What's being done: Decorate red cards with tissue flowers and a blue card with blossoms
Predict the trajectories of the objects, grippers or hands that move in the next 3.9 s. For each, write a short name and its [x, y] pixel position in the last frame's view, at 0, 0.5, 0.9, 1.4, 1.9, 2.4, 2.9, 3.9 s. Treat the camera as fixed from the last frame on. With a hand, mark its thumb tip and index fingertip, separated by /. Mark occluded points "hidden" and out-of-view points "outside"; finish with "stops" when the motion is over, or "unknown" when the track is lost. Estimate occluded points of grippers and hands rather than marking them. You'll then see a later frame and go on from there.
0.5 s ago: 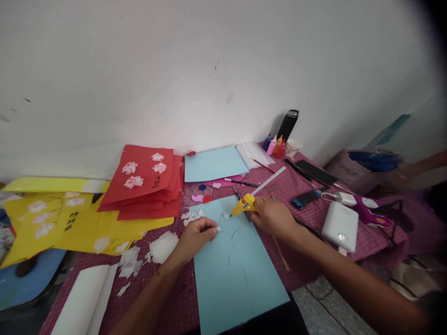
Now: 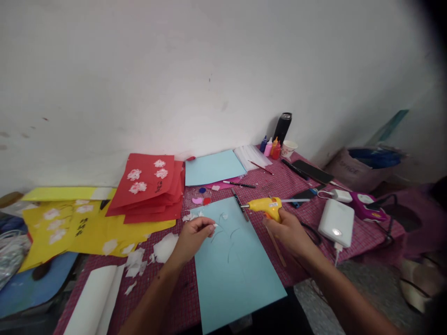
small white tissue petal: [215, 225] [225, 211] [228, 212] stops
left hand: [214, 225]/[215, 226] [223, 207]/[228, 210] [228, 208]/[233, 213] [231, 211]/[235, 218] [227, 212]/[234, 218] [211, 203]/[217, 202] [201, 214]/[197, 219] unknown

